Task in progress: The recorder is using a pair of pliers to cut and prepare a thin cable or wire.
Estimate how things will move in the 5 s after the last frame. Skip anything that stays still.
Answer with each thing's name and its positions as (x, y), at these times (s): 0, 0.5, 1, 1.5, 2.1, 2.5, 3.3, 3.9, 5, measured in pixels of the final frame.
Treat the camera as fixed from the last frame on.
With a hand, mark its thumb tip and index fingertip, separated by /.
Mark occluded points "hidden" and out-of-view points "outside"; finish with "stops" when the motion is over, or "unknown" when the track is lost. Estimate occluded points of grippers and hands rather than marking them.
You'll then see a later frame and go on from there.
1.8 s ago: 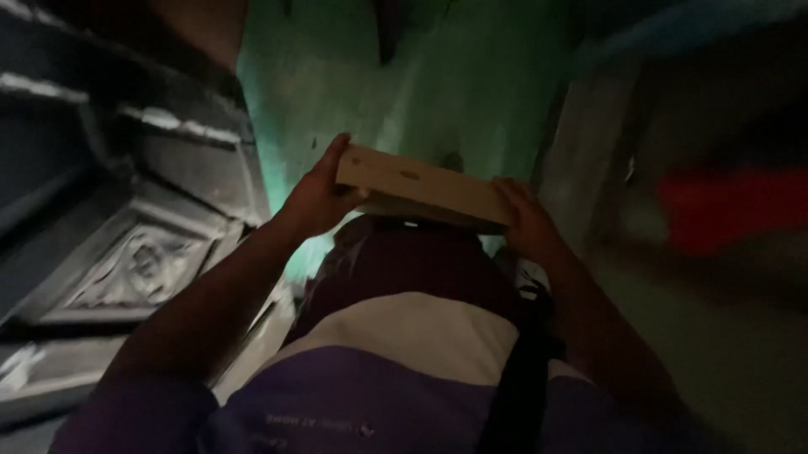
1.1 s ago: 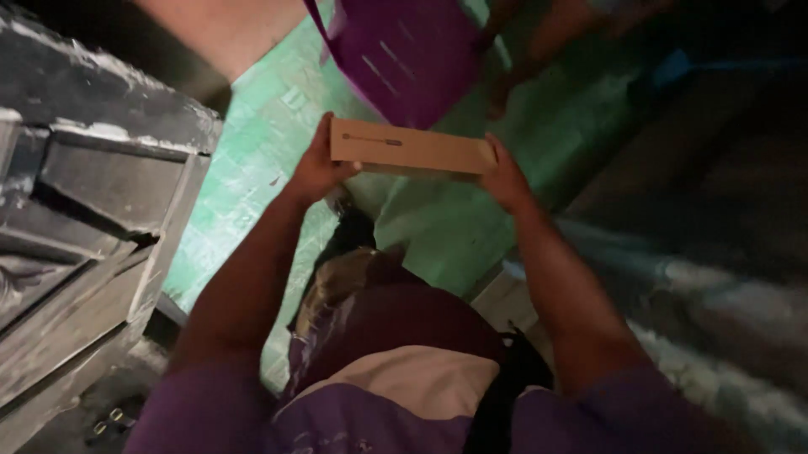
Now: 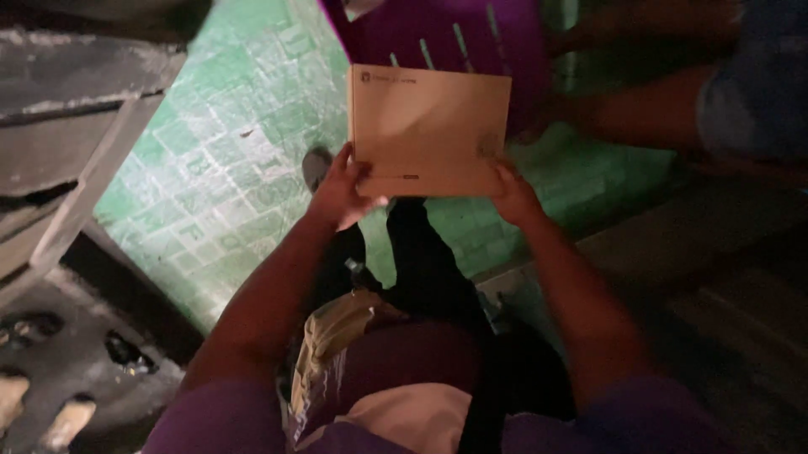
brown cardboard box: (428, 131) (429, 109) (403, 101) (399, 99) (409, 115) stops
small white paper packet: hidden hidden (449, 70) (451, 60) (378, 212) (336, 320) (325, 380) (335, 370) (329, 404)
left hand: (384, 206)/(370, 159) (388, 134)/(359, 170) (257, 60)/(255, 90) (329, 139)/(289, 97) (299, 250)/(297, 226) (295, 347)/(291, 325) (343, 422)/(344, 412) (344, 402)/(341, 392) (301, 410)/(296, 404)
right hand: (487, 180)/(492, 156) (505, 128)/(510, 124) (430, 149)/(451, 117) (460, 75)/(468, 60) (390, 222)/(401, 206) (340, 321)/(326, 309) (335, 382)/(325, 372) (346, 371)/(344, 363) (344, 411)/(339, 400)

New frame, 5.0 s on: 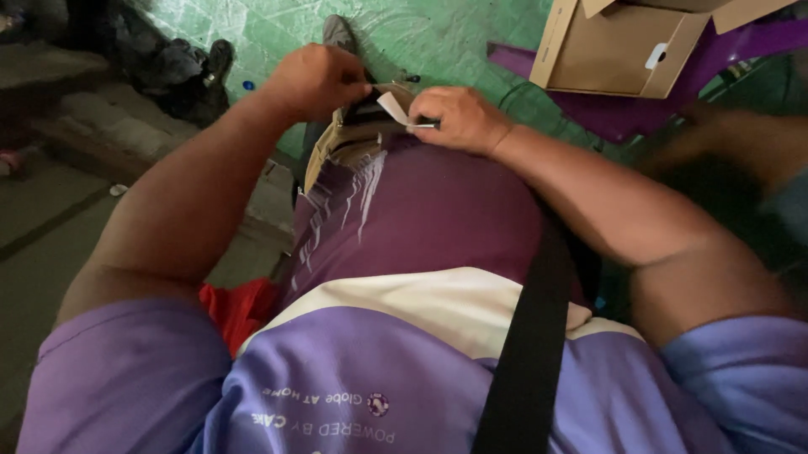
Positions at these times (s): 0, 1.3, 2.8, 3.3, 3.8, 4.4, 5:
left hand: (366, 90)/(356, 84) (397, 99)/(388, 91) (380, 108)/(369, 101) (431, 56)/(417, 37) (337, 88)/(328, 76) outside unknown
right hand: (412, 132)/(416, 120) (407, 123)/(418, 124) outside unknown

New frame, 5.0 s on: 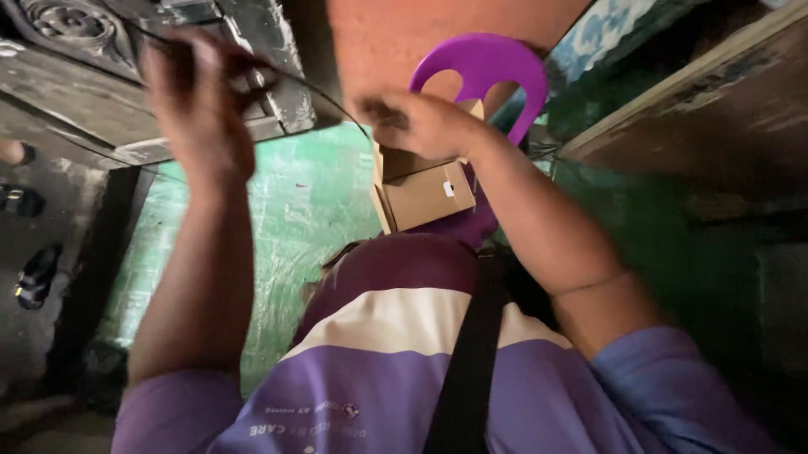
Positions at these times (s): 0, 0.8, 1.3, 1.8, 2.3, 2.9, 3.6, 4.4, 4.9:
thin dark cable: (309, 86) (350, 190) (331, 203) (304, 175) (279, 150) (241, 142) (197, 136) (183, 169) (223, 156)
left hand: (208, 44)/(202, 37) (77, 116)/(67, 95) (183, 90)/(180, 66) (255, 201)/(247, 169) (270, 202)/(266, 204) (248, 188)/(243, 194) (213, 171)/(205, 178) (188, 228)/(205, 207) (220, 216)/(211, 209)
right hand: (367, 137)/(357, 104) (419, 200)/(409, 192) (456, 250)/(451, 235) (295, 225)/(272, 205) (317, 282)/(309, 246) (266, 280)/(263, 247) (297, 266)/(302, 258) (260, 265)/(256, 242) (284, 311)/(263, 310)

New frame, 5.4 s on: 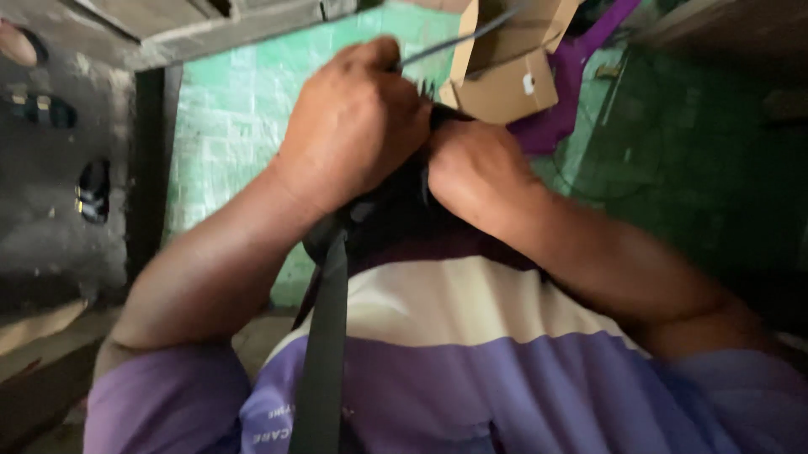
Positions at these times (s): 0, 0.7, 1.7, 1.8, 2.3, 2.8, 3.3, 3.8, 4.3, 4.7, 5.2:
thin dark cable: (427, 53) outside outside outside outside outside outside outside outside outside outside
orange-handled pliers: hidden (457, 160) (529, 111) (520, 110) (469, 111) (513, 105) (711, 7) outside outside outside outside
left hand: (421, 109)/(401, 114) (374, 54)/outside outside outside outside outside outside outside outside outside outside
right hand: (440, 163)/(442, 161) (457, 171)/(455, 142) (529, 123)/(533, 99) (513, 127)/(511, 97) (474, 122)/(472, 109) (519, 119)/(530, 107) (772, 16)/outside outside (519, 1)/outside outside outside

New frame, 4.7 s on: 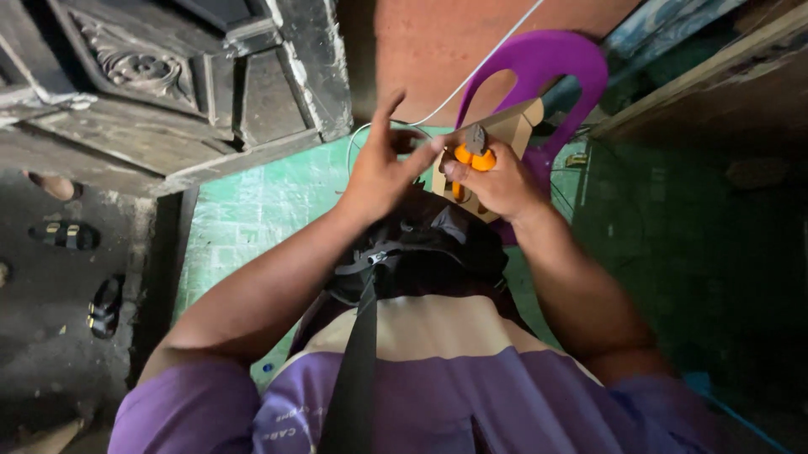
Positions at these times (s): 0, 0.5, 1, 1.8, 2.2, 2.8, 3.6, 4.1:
thin dark cable: (414, 125) (390, 58) outside outside outside outside (345, 24) (382, 105)
orange-handled pliers: (472, 161) (491, 121) (451, 39) outside outside outside (481, 57) (452, 138)
left hand: (439, 147)/(405, 96) (394, 64)/(383, 41) (366, 8)/outside outside outside (295, 8)/(237, 15) (349, 53)/(340, 51) (374, 113)/(381, 106)
right hand: (447, 166)/(441, 147) (468, 106)/(472, 96) (387, 8)/outside outside outside outside unknown

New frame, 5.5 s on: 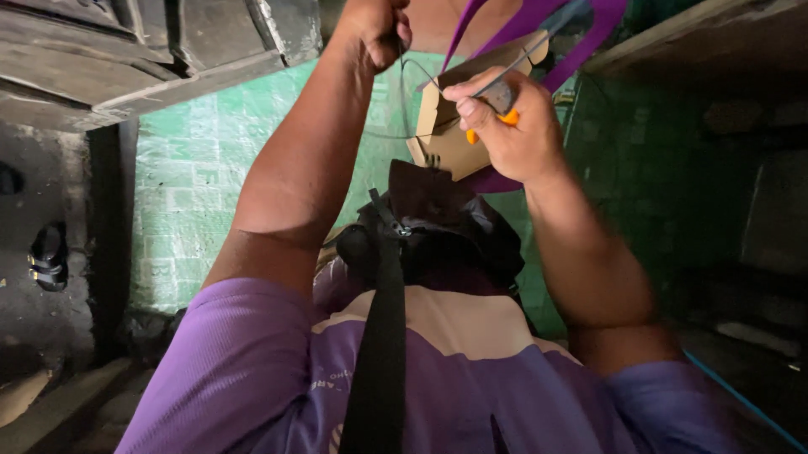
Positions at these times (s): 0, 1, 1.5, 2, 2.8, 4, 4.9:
thin dark cable: (429, 76) (383, 50) (446, 85) (480, 80) (478, 98) (472, 95) hidden
orange-handled pliers: (495, 111) (490, 54) (499, 89) (502, 107) (514, 118) (539, 97) hidden
left hand: outside/(398, 3) (375, 76)/(376, 64) (438, 100)/(443, 97) (463, 113)/(460, 123) (472, 88)/(476, 105) (460, 129)/(459, 115) unknown
right hand: (463, 103)/(459, 97) (480, 12)/(471, 8) (455, 78)/(476, 46) (474, 89)/(485, 90) (477, 101)/(488, 106) (533, 64)/(529, 64) unknown

